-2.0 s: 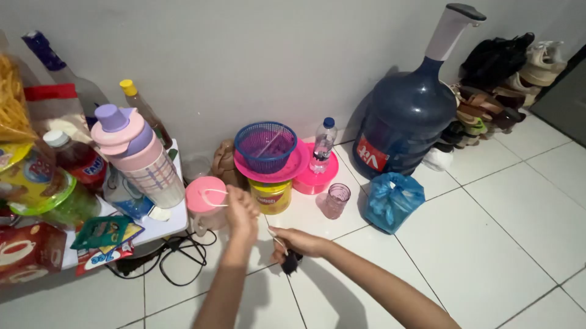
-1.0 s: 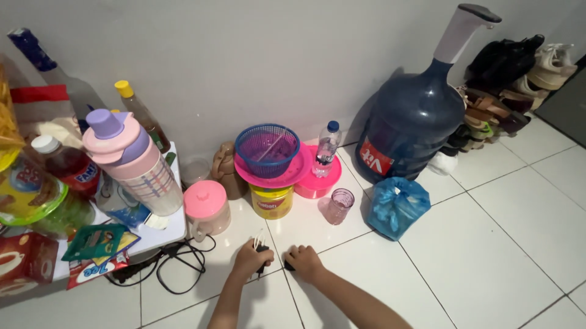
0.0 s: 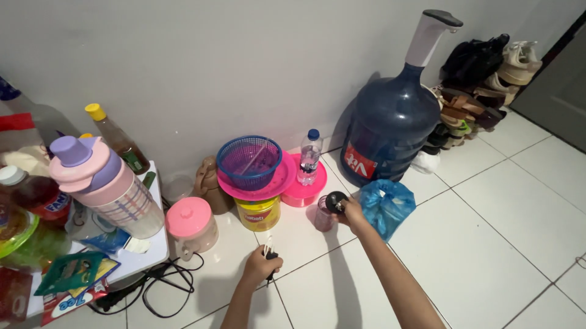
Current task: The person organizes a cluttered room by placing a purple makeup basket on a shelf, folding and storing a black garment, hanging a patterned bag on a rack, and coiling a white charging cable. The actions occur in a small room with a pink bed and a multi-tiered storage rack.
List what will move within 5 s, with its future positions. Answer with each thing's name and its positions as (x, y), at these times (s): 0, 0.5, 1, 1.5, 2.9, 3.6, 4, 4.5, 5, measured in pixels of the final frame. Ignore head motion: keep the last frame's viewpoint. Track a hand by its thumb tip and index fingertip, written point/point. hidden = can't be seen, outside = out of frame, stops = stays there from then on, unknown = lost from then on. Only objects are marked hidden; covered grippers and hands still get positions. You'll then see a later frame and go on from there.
black charger with white cable: (270, 258) (263, 259) (268, 259) (264, 252) outside hidden hidden hidden hidden
round black lid: (336, 202) (333, 202) (318, 199) (300, 190) hidden hidden hidden hidden hidden
clear pink tumbler: (325, 216) (325, 216) (316, 210) (299, 203) hidden hidden hidden hidden hidden
left hand: (279, 261)/(274, 259) (274, 263)/(268, 261) (278, 263)/(272, 260) (275, 255)/(268, 253) outside unknown
right hand: (342, 200)/(339, 198) (341, 198)/(341, 200) (332, 196)/(324, 202) (308, 211)/(307, 218) outside unknown

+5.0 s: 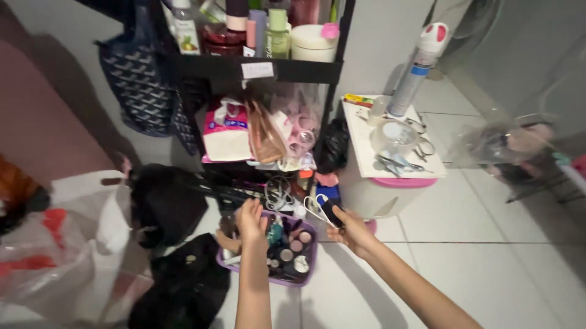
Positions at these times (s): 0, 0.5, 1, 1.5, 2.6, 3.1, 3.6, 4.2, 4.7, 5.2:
black charger with white cable: (330, 212) (286, 201) (293, 205) stops
small clear bottle with white cap: (299, 212) (299, 212) (299, 212) (299, 212) (299, 212) (303, 208) (316, 215) (318, 214) (324, 217) (324, 217)
left hand: (248, 202)/(251, 199) (223, 226)/(230, 233) (255, 262)/(251, 278) (254, 266)/(239, 265) (224, 262)/(224, 270) (211, 264)/(212, 270) (210, 264)/(214, 266) (216, 262)/(221, 261) (219, 263)/(222, 257) (225, 265)/(231, 260)
right hand: (335, 208)/(331, 214) (291, 190)/(288, 192) (311, 235)/(327, 242) (310, 251)/(311, 257) (314, 229)/(320, 235) (304, 216)/(308, 202) (313, 214)/(322, 215) (318, 219)/(321, 209) (317, 240)/(317, 245) (315, 250)/(319, 251)

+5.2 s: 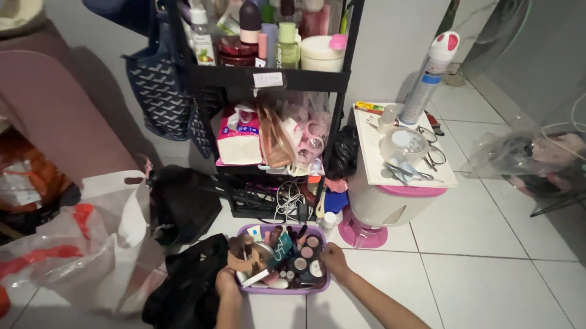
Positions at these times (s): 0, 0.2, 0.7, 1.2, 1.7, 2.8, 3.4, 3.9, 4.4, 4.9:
purple makeup basket: (280, 260) (282, 262) (284, 229) (309, 180) (305, 1) outside outside outside outside outside
left hand: (233, 266)/(238, 262) (233, 269)/(240, 264) (224, 244)/(228, 237) (165, 194)/(201, 166) outside outside outside outside outside outside
right hand: (320, 253)/(324, 255) (320, 244)/(321, 246) (335, 213)/(339, 217) (389, 155)/(396, 153) outside outside outside outside outside outside

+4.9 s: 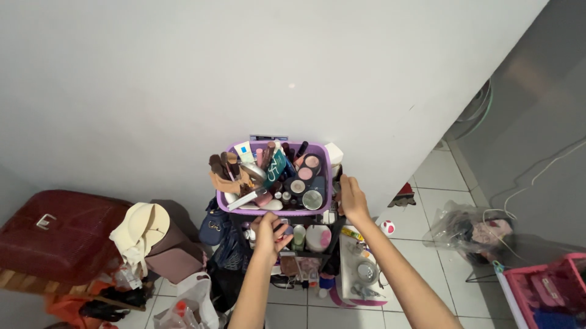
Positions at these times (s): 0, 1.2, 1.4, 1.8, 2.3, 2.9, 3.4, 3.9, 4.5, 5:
black fabric bag with straps: (243, 328) (243, 328) (243, 328) (243, 328) (243, 328) outside outside outside outside outside
left hand: (275, 216)/(268, 216) (286, 258)/(280, 254) (280, 273)/(278, 266) (277, 291)/(277, 284) (259, 321)/(257, 316) outside/(256, 328) (298, 326)/(297, 321) (290, 316)/(293, 310) (306, 327)/(303, 319) outside
right hand: (343, 177)/(339, 187) (344, 255)/(346, 250) (333, 272)/(334, 266) (305, 295)/(306, 290) outside/(283, 326) outside/(278, 325) (303, 320)/(302, 312) outside/(299, 327) outside (313, 322)/(316, 325)

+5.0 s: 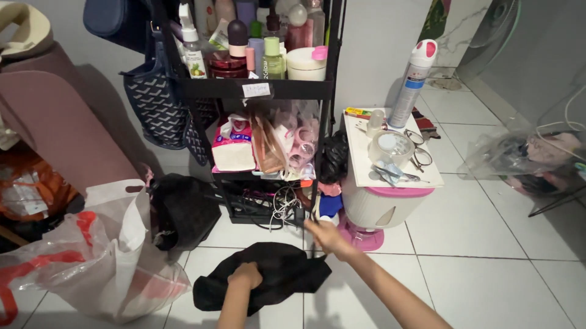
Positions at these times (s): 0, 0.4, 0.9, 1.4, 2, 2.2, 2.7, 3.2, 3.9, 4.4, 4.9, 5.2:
black fabric bag with straps: (264, 277) (269, 285) (266, 282) (261, 260) (267, 244) (268, 243) (259, 254) (260, 258) (265, 258) (274, 258) (268, 255) (268, 252)
left hand: (261, 272)/(257, 270) (256, 271)/(248, 271) (271, 295)/(264, 263) (216, 275)/(219, 272) (241, 236)/(225, 217) (243, 255)/(238, 245) (248, 275)/(234, 263) (242, 289)/(238, 277) (259, 226)/(254, 220) (285, 201)/(278, 185) (305, 264)/(294, 238) (308, 256)/(302, 262)
right hand: (303, 229)/(309, 238) (300, 277)/(315, 259) (316, 279)/(314, 276) (302, 216)/(300, 207) (306, 208)/(305, 202) (313, 201)/(309, 199) (308, 195)/(302, 202) (303, 205)/(300, 213) (305, 208)/(300, 216) (300, 199)/(295, 208) (302, 206)/(297, 213) (321, 189)/(316, 203)

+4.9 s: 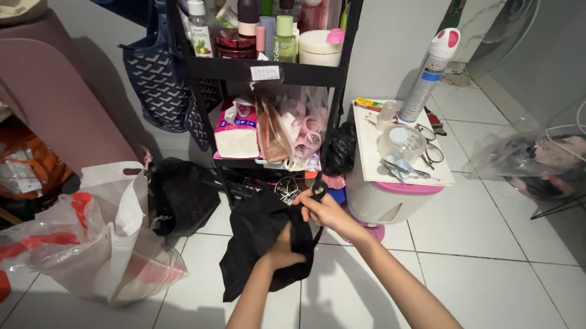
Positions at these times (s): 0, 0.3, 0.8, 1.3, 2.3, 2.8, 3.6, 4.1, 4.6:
black fabric bag with straps: (264, 245) (265, 242) (277, 252) (276, 250) (267, 254) (266, 255) (265, 264) (263, 253) (259, 247)
left hand: (302, 256)/(291, 230) (305, 249)/(298, 254) (312, 215)/(314, 206) (296, 231)/(292, 203) (316, 242)/(318, 233) (288, 226)/(277, 196) (263, 202)/(269, 194) (263, 204)/(263, 202) (215, 201)/(218, 197)
right hand: (303, 198)/(297, 205) (324, 181)/(317, 195) (294, 232)/(289, 220) (303, 192)/(299, 201) (287, 215)/(282, 215) (303, 204)/(299, 200) (276, 227)/(269, 229) (281, 225)/(281, 214) (304, 202)/(302, 208)

